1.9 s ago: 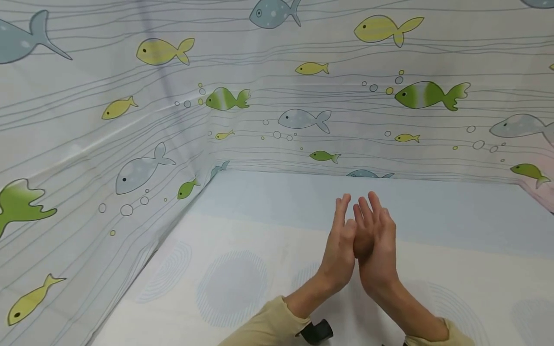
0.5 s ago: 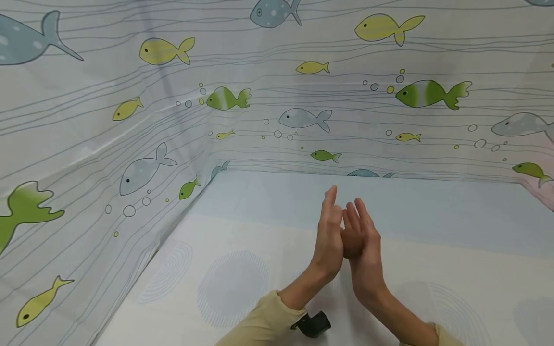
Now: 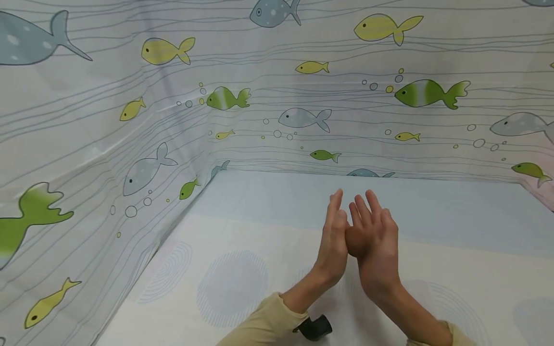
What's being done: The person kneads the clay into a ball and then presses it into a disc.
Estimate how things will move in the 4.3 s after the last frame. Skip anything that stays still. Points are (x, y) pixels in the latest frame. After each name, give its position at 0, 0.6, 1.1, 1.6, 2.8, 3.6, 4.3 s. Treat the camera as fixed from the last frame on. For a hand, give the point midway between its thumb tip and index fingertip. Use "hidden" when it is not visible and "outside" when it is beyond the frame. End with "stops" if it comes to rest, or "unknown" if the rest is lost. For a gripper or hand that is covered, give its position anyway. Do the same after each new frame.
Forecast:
brown clay ball: (357, 241) (367, 245) (375, 239) (374, 238) (345, 237) (369, 237) (364, 242)
left hand: (338, 200) (353, 211) (362, 211) (359, 208) (325, 187) (356, 202) (353, 204)

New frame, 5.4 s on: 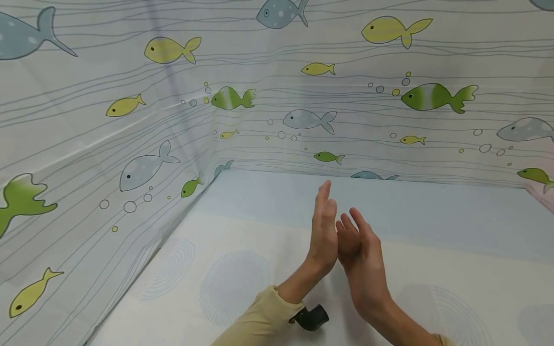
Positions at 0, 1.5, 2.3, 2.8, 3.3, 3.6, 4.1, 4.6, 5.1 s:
brown clay ball: (348, 244) (367, 247) (347, 243) (346, 244) (369, 249) (372, 250) (370, 249) (358, 246) (345, 245)
left hand: (328, 190) (355, 205) (323, 186) (322, 187) (355, 209) (360, 210) (359, 209) (340, 196) (320, 186)
right hand: (357, 214) (374, 204) (357, 211) (358, 211) (378, 201) (384, 199) (380, 201) (362, 209) (352, 214)

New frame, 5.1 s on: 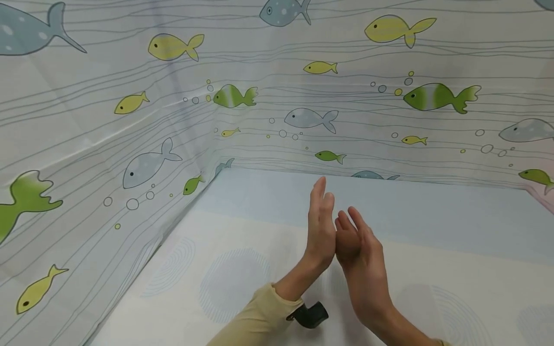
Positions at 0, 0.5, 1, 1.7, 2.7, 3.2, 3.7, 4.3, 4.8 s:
brown clay ball: (347, 244) (355, 246) (373, 250) (377, 246) (335, 235) (325, 234) (329, 236) (334, 234) (335, 234)
left hand: (323, 186) (335, 198) (362, 216) (364, 214) (320, 185) (320, 183) (331, 195) (330, 201) (330, 203)
right hand: (355, 214) (369, 208) unknown

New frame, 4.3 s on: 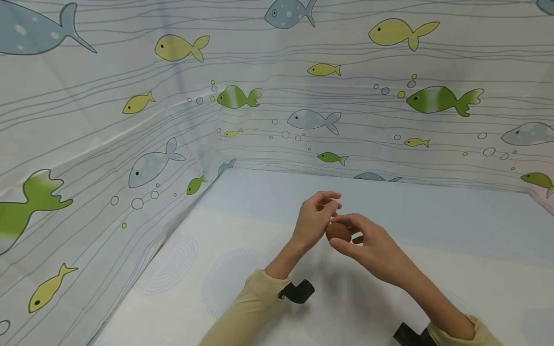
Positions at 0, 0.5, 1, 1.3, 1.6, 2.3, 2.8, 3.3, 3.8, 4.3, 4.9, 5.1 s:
brown clay ball: (339, 234) (340, 234) (343, 233) (346, 232) (353, 233) (370, 249) hidden hidden hidden hidden hidden hidden
left hand: (334, 201) (335, 204) (337, 204) (337, 203) (338, 204) (341, 210) (345, 216) (343, 219) (336, 226) (328, 232) (311, 227) (305, 224)
right hand: (327, 232) (329, 231) (332, 229) (336, 228) (344, 233) (363, 254) (350, 247) (342, 239) (336, 233) stops

